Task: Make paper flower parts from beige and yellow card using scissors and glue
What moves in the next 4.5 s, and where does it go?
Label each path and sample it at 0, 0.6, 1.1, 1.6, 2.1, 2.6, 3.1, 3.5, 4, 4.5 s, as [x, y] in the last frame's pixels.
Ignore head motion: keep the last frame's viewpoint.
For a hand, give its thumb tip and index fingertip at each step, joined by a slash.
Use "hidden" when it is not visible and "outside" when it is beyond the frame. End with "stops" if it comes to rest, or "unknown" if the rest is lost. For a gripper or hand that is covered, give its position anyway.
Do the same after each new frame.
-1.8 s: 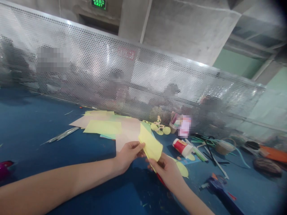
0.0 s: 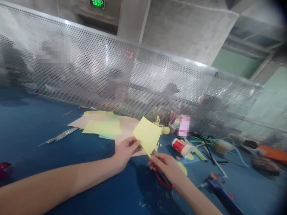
yellow card sheet with rolled edge: [148, 135] [148, 137] [146, 138] [149, 137] [156, 142] [157, 143] [158, 143] [155, 142] [147, 134] [142, 137]
left hand: [143, 141]/[143, 142] [143, 142]/[144, 142] [143, 142]/[143, 140] [145, 144]/[147, 144] [152, 156]/[152, 148] [148, 157]/[150, 148] [150, 151]/[149, 148] [150, 151]/[147, 147] [147, 145]/[148, 139] [149, 150]/[148, 143]
right hand: [151, 154]/[150, 160] [151, 156]/[151, 160] [151, 157]/[151, 160] [151, 158]/[151, 160] [150, 157]/[149, 156] [151, 156]/[150, 156] [153, 153]/[152, 153] [146, 163]/[146, 158] [160, 149]/[164, 149] [157, 151]/[157, 149]

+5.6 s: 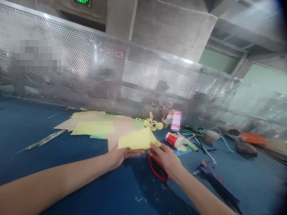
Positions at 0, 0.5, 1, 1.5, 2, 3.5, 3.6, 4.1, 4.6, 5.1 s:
yellow card sheet with rolled edge: [138, 140] [140, 133] [144, 152] [143, 152] [137, 134] [138, 134] [138, 134] [136, 133] [142, 133] [181, 149]
left hand: [136, 137]/[141, 140] [144, 150]/[145, 142] [143, 152]/[145, 147] [143, 150]/[145, 146] [145, 152]/[146, 144] [139, 139]/[144, 144] [140, 140]/[145, 143] [145, 146]/[148, 149] [145, 146]/[151, 151] [143, 137]/[145, 140]
right hand: [151, 144]/[150, 146] [152, 143]/[150, 143] [148, 146]/[146, 148] [148, 146]/[147, 146] [149, 143]/[150, 149] [149, 145]/[149, 148] [149, 146]/[149, 148] [151, 142]/[151, 148] [160, 137]/[157, 137] [184, 127]/[177, 130]

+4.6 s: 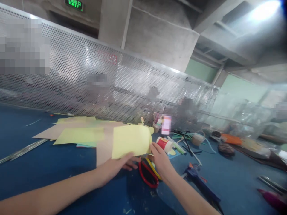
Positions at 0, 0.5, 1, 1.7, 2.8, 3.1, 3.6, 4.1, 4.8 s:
yellow card sheet with rolled edge: [132, 141] [166, 157] [149, 175] [144, 173] [139, 179] [140, 180] [142, 180] [144, 180] [147, 180]
left hand: [134, 154]/[140, 159] [132, 145]/[134, 148] [150, 137]/[150, 138] [146, 145]/[146, 147] [145, 147]/[144, 150] [145, 147]/[143, 149] [146, 146]/[144, 149] [147, 146]/[145, 150] [147, 146]/[146, 149]
right hand: [149, 144]/[146, 143] [168, 135]/[163, 138] [149, 146]/[150, 146] [149, 143]/[150, 150] [148, 150]/[145, 151] [147, 148]/[146, 150] stops

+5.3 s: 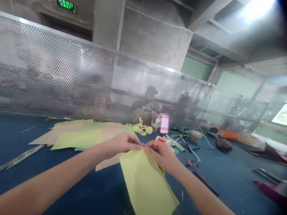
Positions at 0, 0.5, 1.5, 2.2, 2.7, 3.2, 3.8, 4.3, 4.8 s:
left hand: [144, 148]/[143, 150] [143, 148]/[143, 150] [141, 152]/[140, 153] [139, 152]/[139, 152] [139, 152]/[140, 153] [139, 152]/[139, 157] stops
right hand: [145, 148]/[145, 152] [144, 149]/[144, 152] [142, 153]/[143, 154] [143, 151]/[143, 153] [143, 150]/[144, 155] [143, 150]/[144, 157] [142, 151]/[146, 159] [141, 153]/[143, 156] [141, 153]/[143, 157]

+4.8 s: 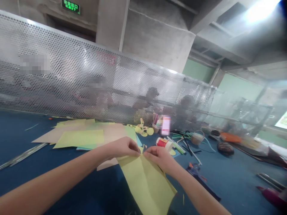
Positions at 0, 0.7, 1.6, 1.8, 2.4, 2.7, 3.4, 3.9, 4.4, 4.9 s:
yellow card sheet with rolled edge: [147, 182] [144, 183] [141, 182] [142, 182] [143, 181] [142, 183] [142, 181] [143, 182] [142, 180] [142, 182]

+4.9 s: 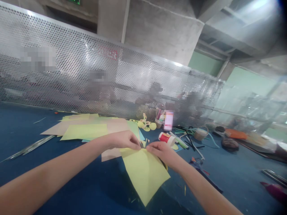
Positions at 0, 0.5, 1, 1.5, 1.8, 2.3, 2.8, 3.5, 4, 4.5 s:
yellow card sheet with rolled edge: [144, 172] [144, 168] [143, 169] [141, 173] [139, 177] [141, 175] [139, 174] [139, 172] stops
left hand: [141, 149]/[141, 152] [141, 147]/[140, 149] [140, 148]/[141, 151] [139, 152]/[138, 153] [138, 156]/[138, 155] [139, 153]/[139, 153] [140, 153]/[138, 153] [139, 156]/[139, 153] [138, 155]/[139, 154] [139, 157]/[139, 154]
right hand: [146, 147]/[146, 154] [147, 146]/[147, 152] [147, 148]/[147, 154] [146, 151]/[145, 157] [144, 155]/[143, 159] stops

